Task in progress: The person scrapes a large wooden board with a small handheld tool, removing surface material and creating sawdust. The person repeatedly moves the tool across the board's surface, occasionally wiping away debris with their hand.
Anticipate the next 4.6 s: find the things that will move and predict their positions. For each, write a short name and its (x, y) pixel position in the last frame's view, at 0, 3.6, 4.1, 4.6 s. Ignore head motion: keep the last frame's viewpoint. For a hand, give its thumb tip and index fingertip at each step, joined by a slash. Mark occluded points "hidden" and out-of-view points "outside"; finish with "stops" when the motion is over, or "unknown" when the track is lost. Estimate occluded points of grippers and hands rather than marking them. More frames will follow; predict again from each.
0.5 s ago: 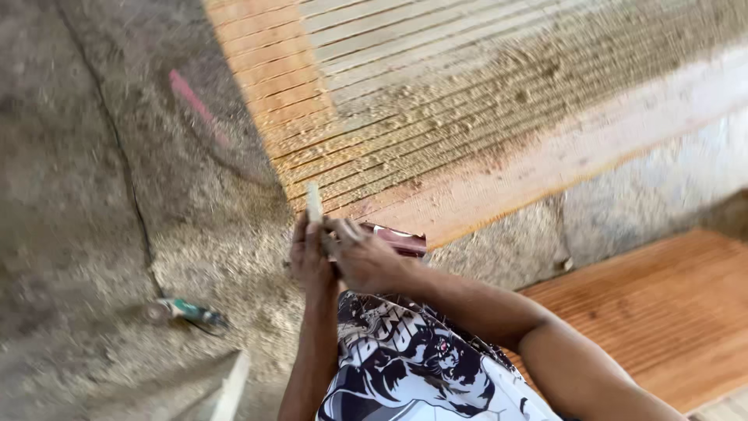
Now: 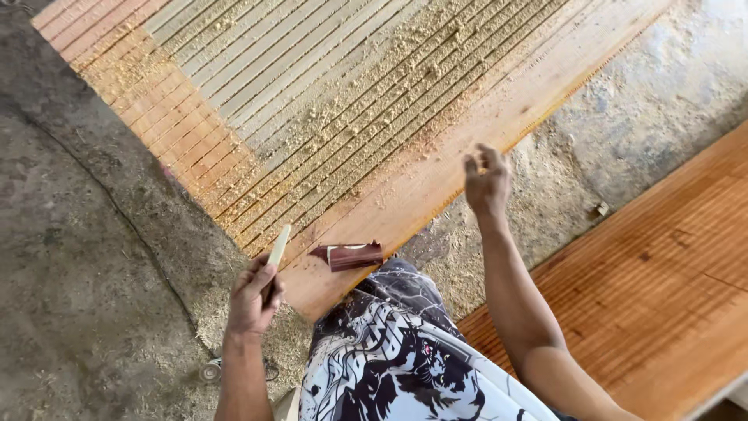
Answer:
pointed pale wooden scraping stick: (278, 249) (247, 174) (256, 171) (275, 158)
left hand: (270, 265)/(276, 259) (245, 177)/(248, 179) (254, 163)/(257, 168) (273, 158)/(275, 163)

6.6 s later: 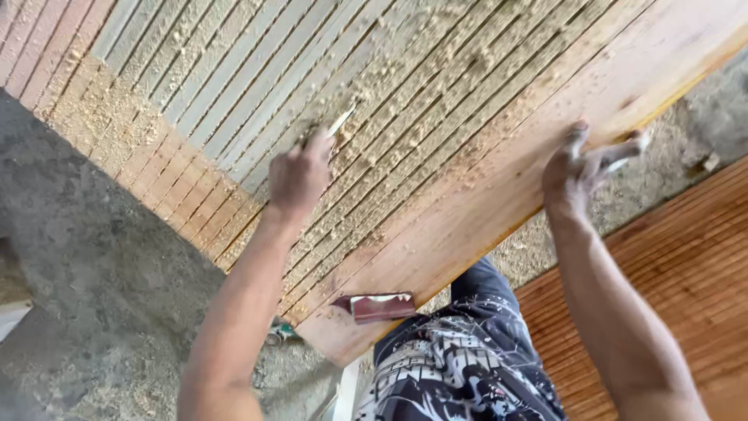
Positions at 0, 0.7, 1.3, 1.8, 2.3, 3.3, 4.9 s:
pointed pale wooden scraping stick: (339, 123) (535, 114) (441, 34) (431, 26) (368, 98) (376, 82) hidden
left hand: (331, 135)/(332, 129) (541, 169)/(543, 138) (355, 187)/(315, 217) (348, 187)/(318, 214) (351, 182)/(322, 210) (344, 185)/(312, 214) outside
right hand: (598, 134)/(673, 138) (531, 139)/(514, 129) (474, 5)/(447, 13) (441, 8)/(421, 32) (409, 43)/(396, 68) (385, 52)/(374, 83) outside

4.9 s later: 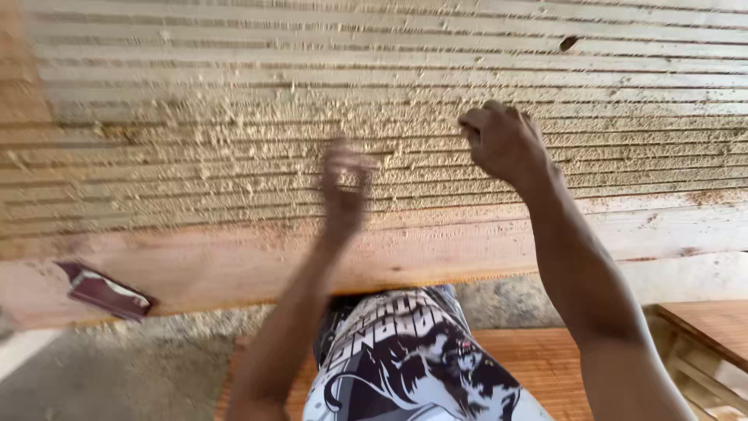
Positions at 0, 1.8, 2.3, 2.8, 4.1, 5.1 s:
pointed pale wooden scraping stick: hidden (357, 121) (359, 126) (363, 129) (424, 141) (448, 123)
left hand: (367, 166)/(361, 164) (347, 127)/(344, 124) (347, 119)/(372, 100) (362, 123)/(371, 109) (416, 131)/(413, 124) (437, 117)/(429, 117)

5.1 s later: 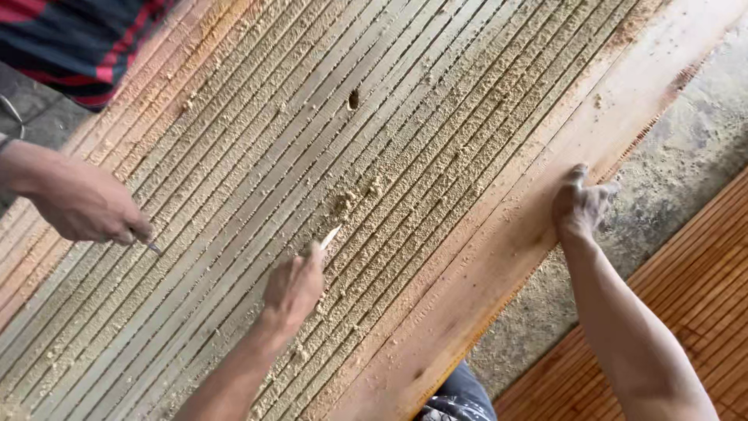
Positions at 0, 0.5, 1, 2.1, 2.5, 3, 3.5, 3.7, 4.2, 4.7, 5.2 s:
pointed pale wooden scraping stick: (328, 239) (348, 214) (403, 135) outside outside outside outside outside outside outside outside
left hand: (313, 248)/(312, 249) (332, 227)/(328, 219) (397, 161)/(387, 139) (512, 5)/outside outside outside outside outside outside outside outside
right hand: (580, 162)/(606, 186) (579, 158)/(614, 182) (584, 157)/(609, 180) outside outside outside outside outside outside outside outside

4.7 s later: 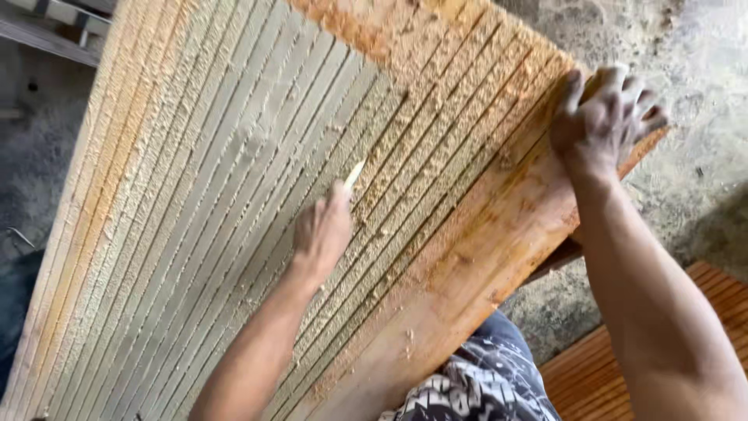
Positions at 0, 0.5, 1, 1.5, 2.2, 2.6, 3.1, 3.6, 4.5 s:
pointed pale wooden scraping stick: (353, 177) (376, 169) (402, 112) (410, 95) (527, 197) (694, 155) (723, 75) outside (428, 42)
left hand: (346, 183)/(348, 172) (366, 157)/(369, 138) (389, 117)/(385, 112) (399, 99)/(394, 100) (552, 212)/(530, 199) (719, 196)/(700, 160) (520, 258)/(495, 258) (446, 305)/(433, 352) (455, 316)/(455, 357)
right hand: (578, 73)/(601, 81) (575, 86)/(601, 82) (582, 74)/(617, 73) (576, 76)/(593, 92) (592, 96)/(612, 63) (711, 173)/(680, 169) (734, 90)/(713, 67) outside (441, 13)/(440, 15)

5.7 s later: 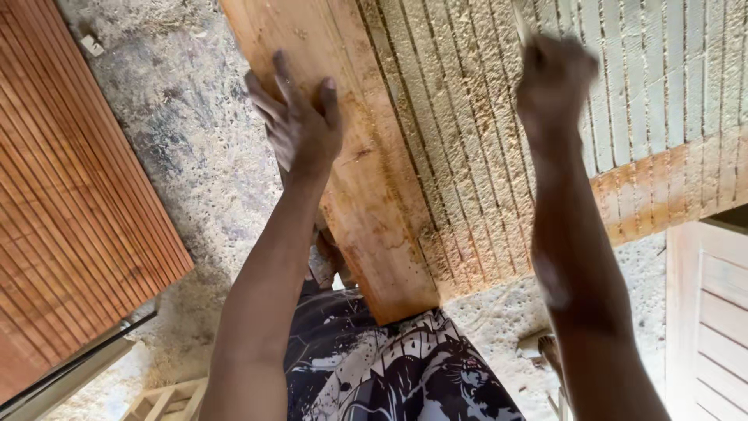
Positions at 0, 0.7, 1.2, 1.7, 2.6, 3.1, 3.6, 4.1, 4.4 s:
pointed pale wooden scraping stick: (521, 27) outside outside outside outside hidden hidden hidden hidden
right hand: (541, 36)/(531, 60) outside outside outside outside unknown

